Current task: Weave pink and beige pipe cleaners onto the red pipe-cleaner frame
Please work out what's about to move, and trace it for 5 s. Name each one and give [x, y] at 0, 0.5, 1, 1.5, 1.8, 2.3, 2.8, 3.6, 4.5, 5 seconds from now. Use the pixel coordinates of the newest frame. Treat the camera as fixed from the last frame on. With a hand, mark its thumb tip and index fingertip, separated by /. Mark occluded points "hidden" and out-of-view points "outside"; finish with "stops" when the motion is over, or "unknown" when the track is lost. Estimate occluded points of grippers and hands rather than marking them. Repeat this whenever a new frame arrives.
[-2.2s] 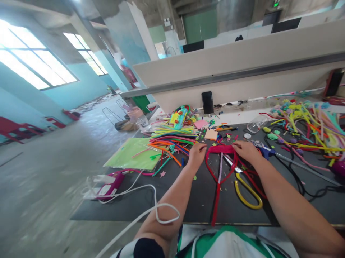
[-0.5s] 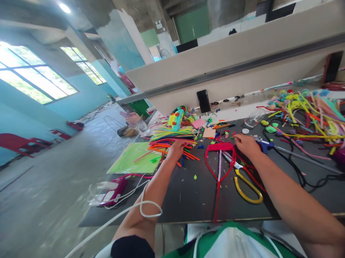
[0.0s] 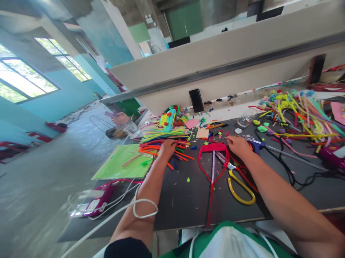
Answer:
left hand: [175, 144]/[178, 142] [159, 126]/[161, 127] [174, 130]/[176, 128] [175, 141]/[178, 138] [181, 132]/[182, 128] [177, 137]/[180, 135] [173, 141]/[175, 141] [179, 142]/[181, 142] [180, 136]/[182, 136] [188, 132]/[189, 131]

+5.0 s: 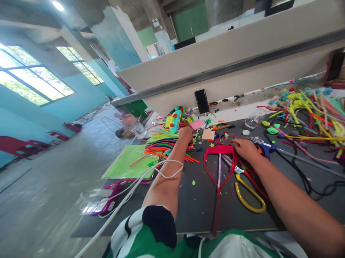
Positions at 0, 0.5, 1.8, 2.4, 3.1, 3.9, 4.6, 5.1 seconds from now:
red pipe-cleaner frame: [219, 169] [219, 169] [219, 169] [222, 169] [219, 160] [212, 159] [213, 162] [212, 159]
beige pipe cleaner: hidden hidden [227, 149] [251, 137] [237, 135] [236, 139] [242, 128] [256, 140]
left hand: [193, 133]/[194, 132] [193, 133]/[195, 133] [240, 158]/[248, 151] [224, 163]/[219, 160] [215, 155]/[215, 155] [208, 155]/[208, 150] [211, 155]/[210, 150] [210, 153]/[210, 149]

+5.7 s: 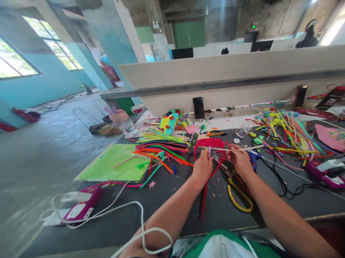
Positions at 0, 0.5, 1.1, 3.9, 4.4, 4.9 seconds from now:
red pipe-cleaner frame: [209, 161] [212, 162] [217, 163] [216, 167] [226, 175] [226, 176]
beige pipe cleaner: [232, 150] [230, 151] [232, 151] [216, 158] [222, 164] [222, 163]
left hand: [211, 158]/[209, 154] [215, 160]/[213, 157] [212, 162]/[212, 162] [204, 148]/[205, 148] [210, 151]/[211, 151] [211, 151]/[212, 148]

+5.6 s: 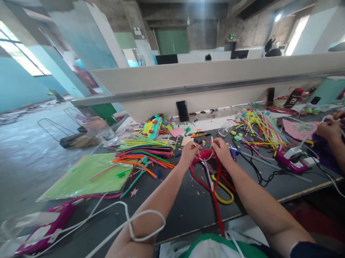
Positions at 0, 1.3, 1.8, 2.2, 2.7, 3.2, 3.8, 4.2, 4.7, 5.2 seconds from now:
beige pipe cleaner: [205, 160] [202, 155] [202, 157] [202, 156] [202, 156] [206, 153] [208, 153] stops
left hand: [201, 145]/[200, 146] [199, 144]/[200, 137] [198, 146]/[202, 140] [198, 143]/[202, 141] [195, 141]/[198, 139] [200, 154]/[205, 153] [208, 161]/[207, 153] [207, 163]/[206, 155] [206, 161]/[207, 153] [205, 160]/[208, 153]
right hand: [212, 144]/[212, 142] [202, 145]/[198, 144] [201, 143]/[199, 144] [202, 142]/[201, 142] [202, 142]/[200, 143] [205, 140]/[205, 142] [207, 142]/[207, 143] [206, 145]/[205, 147] [206, 143]/[207, 145] [212, 138]/[212, 140]

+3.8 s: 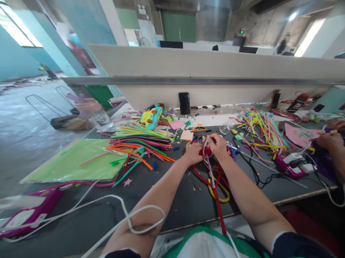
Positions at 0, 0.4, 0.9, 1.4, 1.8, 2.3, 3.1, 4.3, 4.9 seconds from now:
left hand: [206, 158]/[207, 150] [205, 159]/[205, 152] [205, 157]/[206, 149] [204, 156]/[208, 149] [207, 160]/[209, 152] [204, 158]/[207, 150] [204, 158]/[208, 151] [205, 158]/[207, 151] [205, 136]/[207, 133]
right hand: [208, 138]/[208, 140] [207, 141]/[206, 143] [208, 140]/[208, 141] [214, 135]/[214, 137] [209, 137]/[209, 139] [207, 143]/[207, 144] [211, 136]/[211, 137] [208, 136]/[207, 136] [207, 136]/[205, 137]

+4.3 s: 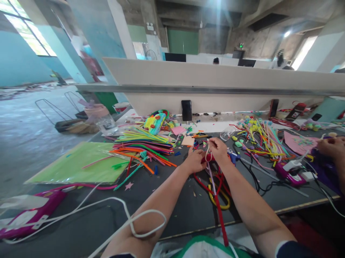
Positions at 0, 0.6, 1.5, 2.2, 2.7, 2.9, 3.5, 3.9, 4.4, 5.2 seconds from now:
red pipe-cleaner frame: [211, 174] [209, 171] [209, 169] [208, 164] [209, 165] [208, 165] [207, 164] [202, 168] [200, 170] [199, 185]
beige pipe cleaner: [209, 154] [207, 154] [204, 155] [201, 154] [205, 154] [203, 154] [206, 150] [197, 157] [191, 164] [190, 167]
left hand: [206, 163]/[208, 157] [206, 141]/[207, 139] [186, 156]/[186, 158] [179, 161]/[180, 162] [197, 155]/[198, 149] [198, 154]/[199, 150] [194, 151]/[195, 152] [189, 160]/[188, 156] [193, 161]/[193, 161] [201, 161]/[206, 158]
right hand: [209, 142]/[208, 142] [208, 141]/[206, 142] [216, 139]/[217, 140] [221, 140]/[223, 142] [217, 143]/[219, 137] [211, 151]/[208, 151] [231, 135]/[227, 131] [229, 164]/[222, 161] [227, 182]/[221, 180] [207, 170]/[205, 154]

